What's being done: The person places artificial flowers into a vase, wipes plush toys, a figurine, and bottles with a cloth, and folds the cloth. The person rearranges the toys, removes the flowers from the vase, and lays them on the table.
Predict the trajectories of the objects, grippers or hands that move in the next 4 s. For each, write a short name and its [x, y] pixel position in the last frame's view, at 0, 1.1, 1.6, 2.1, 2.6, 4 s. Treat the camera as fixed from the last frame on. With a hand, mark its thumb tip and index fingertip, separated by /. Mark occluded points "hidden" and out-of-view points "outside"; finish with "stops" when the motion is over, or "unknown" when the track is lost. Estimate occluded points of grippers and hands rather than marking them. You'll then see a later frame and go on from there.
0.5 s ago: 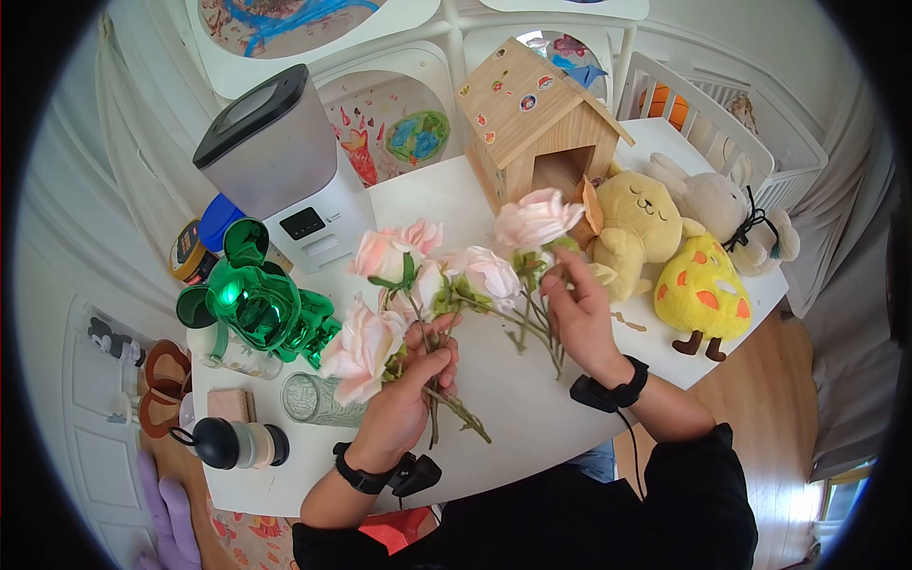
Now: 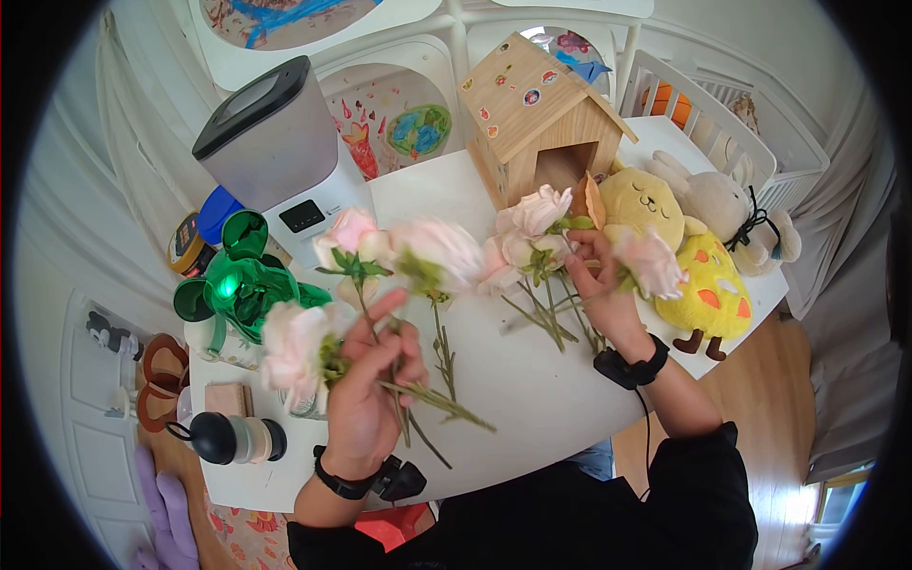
bunch of pink artificial roses: [363, 313] [407, 315] [432, 309] [446, 318] [445, 321] [399, 316]
single pink artificial rose: [641, 268] [673, 291] [643, 366] [643, 392] [649, 430] [470, 274]
left hand: [404, 346]/[417, 297] [426, 325]/[413, 300] [442, 327]/[428, 286] [438, 362]/[424, 321] [456, 373]/[451, 357] [459, 386]/[435, 336]
right hand: [571, 262]/[571, 236] [632, 344]/[587, 316] [648, 336]/[645, 303] [660, 389]/[654, 372] [660, 373]/[660, 377] [514, 245]/[487, 257]

